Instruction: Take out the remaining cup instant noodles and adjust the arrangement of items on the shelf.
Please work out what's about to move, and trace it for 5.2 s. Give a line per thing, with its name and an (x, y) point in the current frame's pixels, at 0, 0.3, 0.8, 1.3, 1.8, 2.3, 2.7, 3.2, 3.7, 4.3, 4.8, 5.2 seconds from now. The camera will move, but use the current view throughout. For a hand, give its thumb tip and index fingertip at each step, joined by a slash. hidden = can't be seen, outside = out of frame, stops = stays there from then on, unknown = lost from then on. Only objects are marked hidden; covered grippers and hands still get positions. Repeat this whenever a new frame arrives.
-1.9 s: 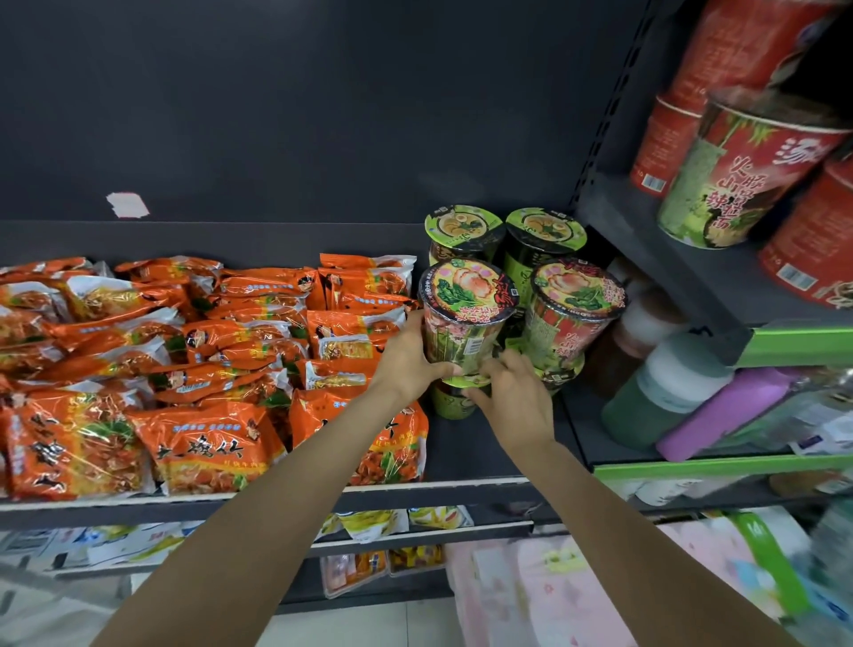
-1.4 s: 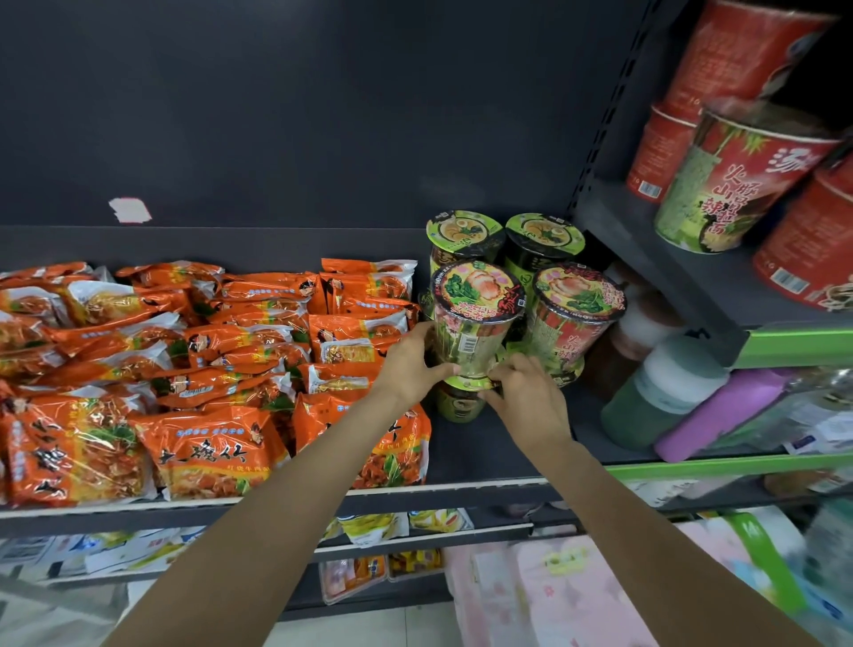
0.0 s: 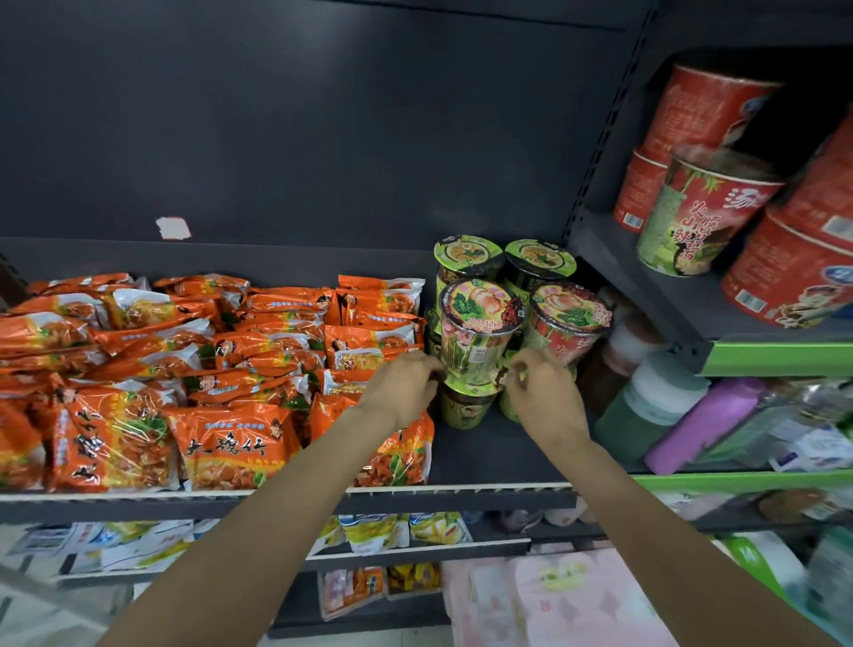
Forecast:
red and green noodle cup: (476, 334) (474, 332) (477, 329) (481, 330) (477, 327) (480, 329) (483, 330) (482, 327) (482, 329) (485, 315) stops
left hand: (431, 375)/(441, 357) (424, 318)/(453, 271) (461, 318)/(456, 299) (462, 315)/(471, 297) (428, 304)/(465, 284) (436, 308)/(472, 285) (458, 309)/(474, 306) (450, 316)/(477, 294) (457, 313)/(463, 299) (421, 328)/(421, 311) (316, 294)/(322, 281) (328, 293)/(340, 268)
right hand: (514, 368)/(512, 365) (488, 331)/(490, 301) (502, 331)/(491, 307) (514, 333)/(496, 307) (491, 328)/(490, 303) (495, 331)/(487, 304) (522, 332)/(504, 319) (520, 325)/(507, 308) (508, 332)/(498, 319) (470, 327)/(456, 314) (379, 316)/(382, 287) (379, 307)/(387, 273)

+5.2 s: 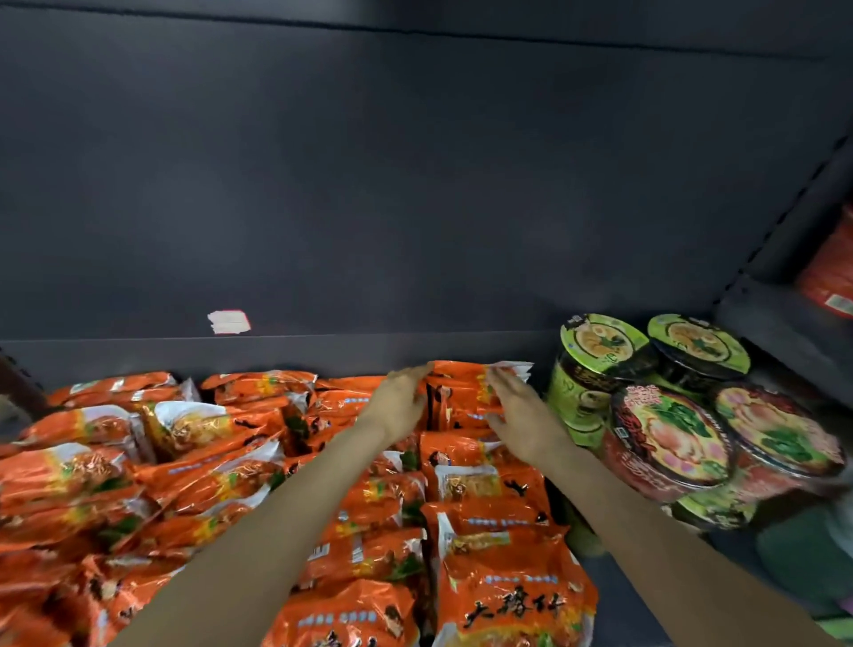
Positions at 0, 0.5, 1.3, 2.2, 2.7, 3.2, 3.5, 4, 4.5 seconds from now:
left hand: (418, 391)/(428, 354) (429, 385)/(450, 353) (439, 394)/(445, 369) (443, 374)/(451, 372) (438, 391)/(447, 369) (447, 385)/(453, 368) (450, 405)/(457, 383) (427, 413)/(430, 405) (427, 406)/(432, 391)
right hand: (486, 408)/(488, 361) (489, 392)/(500, 351) (494, 365)/(495, 367) (507, 380)/(507, 381) (505, 385)/(498, 367) (492, 391)/(490, 363) (504, 397)/(493, 376) (498, 410)/(498, 395) (490, 408)/(487, 363)

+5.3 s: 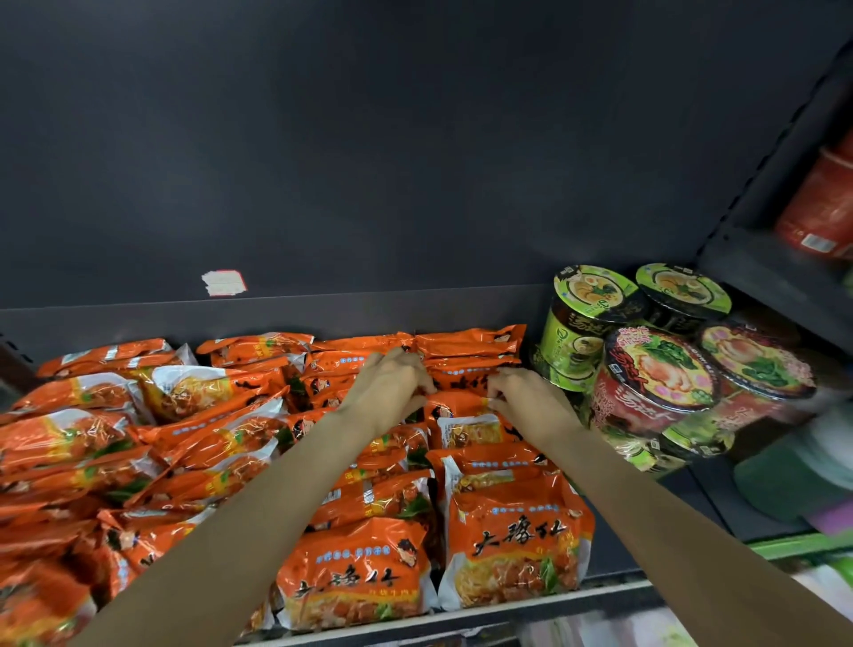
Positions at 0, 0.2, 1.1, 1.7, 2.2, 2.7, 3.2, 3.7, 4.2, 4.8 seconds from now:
orange noodle packet: (476, 431) (476, 431) (476, 431) (476, 431) (476, 431) (476, 431) (476, 431) (477, 428) (487, 413) (475, 417)
orange noodle packet: (458, 404) (464, 411) (475, 394) (481, 389) (465, 400) (454, 399) (466, 400) (467, 386) stops
left hand: (428, 395)/(439, 381) (424, 390)/(445, 394) (448, 382)/(448, 382) (444, 406)/(456, 378) (436, 388)/(447, 361) (426, 363)/(433, 358) (439, 390)/(442, 362) (466, 423)/(471, 400) (456, 430)/(456, 416) (455, 424)/(455, 399)
right hand: (492, 396)/(491, 400) (506, 406)/(505, 414) (512, 377)/(506, 373) (510, 390)/(501, 346) (512, 392)/(488, 367) (476, 368)/(476, 374) (513, 393)/(489, 369) (488, 417)/(482, 406) (531, 393)/(517, 366) (491, 403)/(476, 380)

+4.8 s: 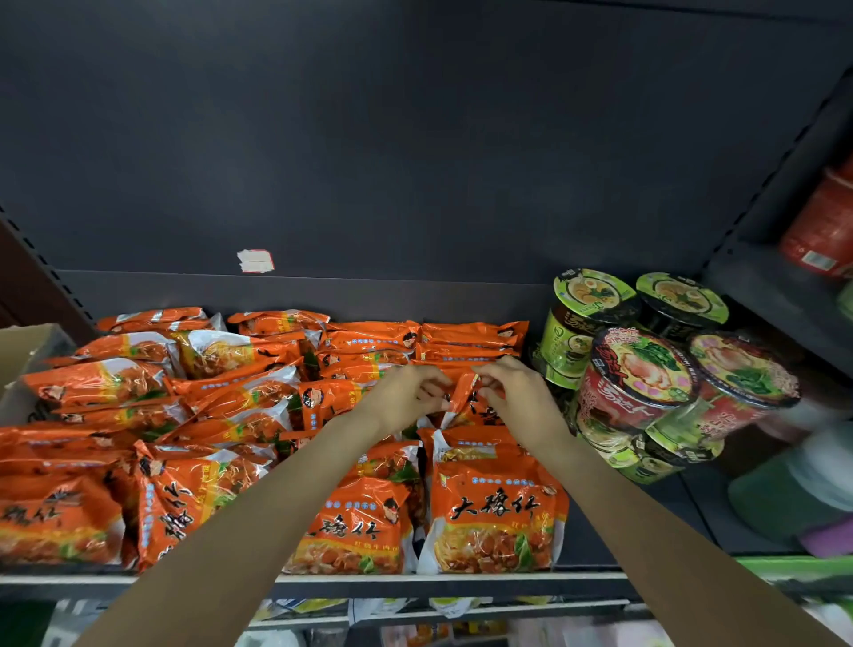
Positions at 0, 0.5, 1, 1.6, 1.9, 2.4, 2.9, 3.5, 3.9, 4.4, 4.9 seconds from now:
orange noodle packet: (480, 452) (480, 452) (480, 452) (480, 452) (480, 452) (480, 452) (480, 452) (495, 466) (501, 457) (489, 444) (506, 449)
orange noodle packet: (475, 435) (475, 435) (475, 435) (475, 435) (471, 437) (490, 434) (514, 453) stops
orange noodle packet: (468, 400) (466, 402) (456, 404) (464, 407) (469, 408) (484, 394) stops
left hand: (447, 404)/(451, 382) (429, 418)/(435, 407) (418, 418)/(429, 401) (432, 429)/(431, 410) (429, 415)/(435, 420) (444, 430)/(452, 402) (448, 487)/(460, 449) (474, 502)/(461, 485) (471, 455)/(473, 431) (443, 414)/(445, 418) (489, 442)/(494, 407)
right hand: (484, 389)/(472, 366) (504, 380)/(493, 367) (491, 409)/(469, 388) (502, 417)/(483, 403) (510, 422)/(502, 420) (518, 429)/(508, 410) (522, 487)/(511, 436) (530, 516)/(539, 430) (533, 515)/(528, 478) (542, 510)/(545, 485) (545, 508)/(532, 459)

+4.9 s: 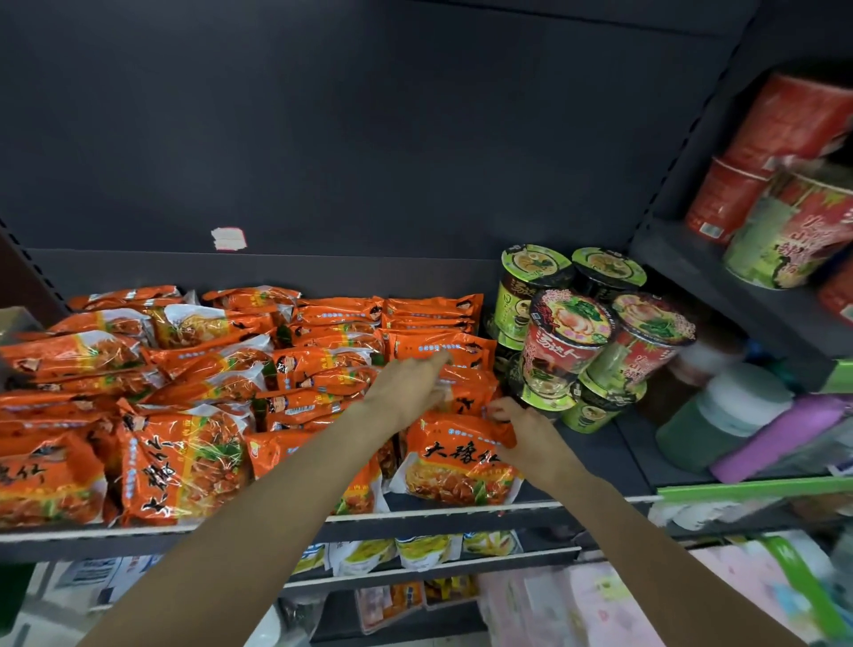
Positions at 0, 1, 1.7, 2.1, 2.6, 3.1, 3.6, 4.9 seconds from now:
orange noodle packet: (458, 462) (465, 451) (453, 451) (441, 426) (448, 434) (441, 419) (444, 422) (461, 427)
orange noodle packet: (462, 396) (460, 404) (457, 397) (439, 387) (441, 380) (436, 379) (445, 378) (433, 386)
orange noodle packet: (464, 374) (464, 374) (449, 376) (436, 363) (441, 362) (452, 357) (450, 358) (433, 369)
orange noodle packet: (446, 356) (446, 356) (446, 356) (446, 356) (446, 356) (446, 356) (446, 356) (427, 351)
left hand: (447, 389)/(451, 361) (412, 395)/(423, 390) (442, 443)/(443, 372) (423, 436)/(409, 395) (440, 410)/(393, 338) (435, 406)/(412, 340) (428, 365)/(409, 339) (412, 312)/(411, 287)
right hand: (497, 444)/(486, 405) (500, 430)/(498, 417) (469, 461)/(475, 384) (473, 445)/(462, 381) (456, 430)/(462, 348) (474, 435)/(456, 371) (473, 447)/(463, 371) (431, 322)/(445, 291)

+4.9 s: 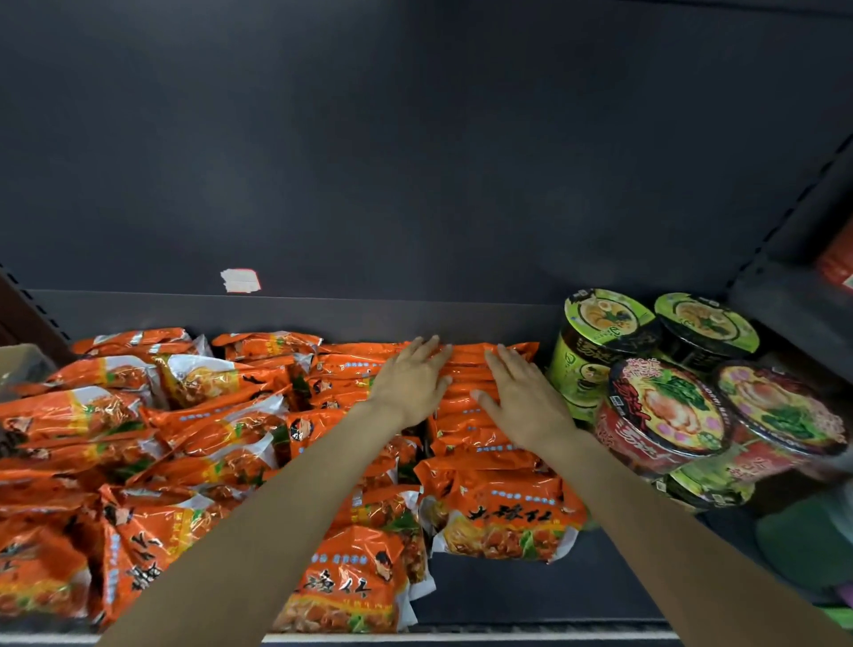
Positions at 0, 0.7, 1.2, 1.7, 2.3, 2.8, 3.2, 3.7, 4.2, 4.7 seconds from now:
orange noodle packet: (507, 516) (507, 516) (507, 516) (507, 516) (507, 516) (507, 516) (498, 522) (488, 510) (485, 507) (487, 519)
orange noodle packet: (477, 471) (477, 471) (477, 471) (477, 471) (477, 471) (477, 471) (484, 462) stops
orange noodle packet: (473, 444) (481, 451) (474, 441) (468, 443) (477, 445) (477, 445) (485, 431) (475, 430) (484, 426) (481, 437)
orange noodle packet: (467, 423) (482, 429) (471, 424) (466, 422) (464, 418) (485, 415) stops
orange noodle packet: (464, 402) (484, 407) (474, 403) (466, 402) (461, 396) (485, 396) stops
left hand: (449, 371)/(448, 338) (465, 439)/(466, 393) (423, 398)/(440, 364) (435, 390)/(442, 364) (441, 367)/(445, 345) (467, 469)/(460, 400) (458, 490)/(480, 422) (436, 467)/(439, 471) (453, 495)/(469, 401) (458, 490)/(461, 412)
right hand: (472, 386)/(490, 344) (496, 427)/(515, 383) (508, 413)/(522, 385) (491, 399)/(507, 370) (477, 373)/(503, 345) (490, 519)/(495, 404) (508, 524)/(501, 410) (497, 509)/(509, 407) (496, 512)/(514, 409) (480, 500)/(512, 405)

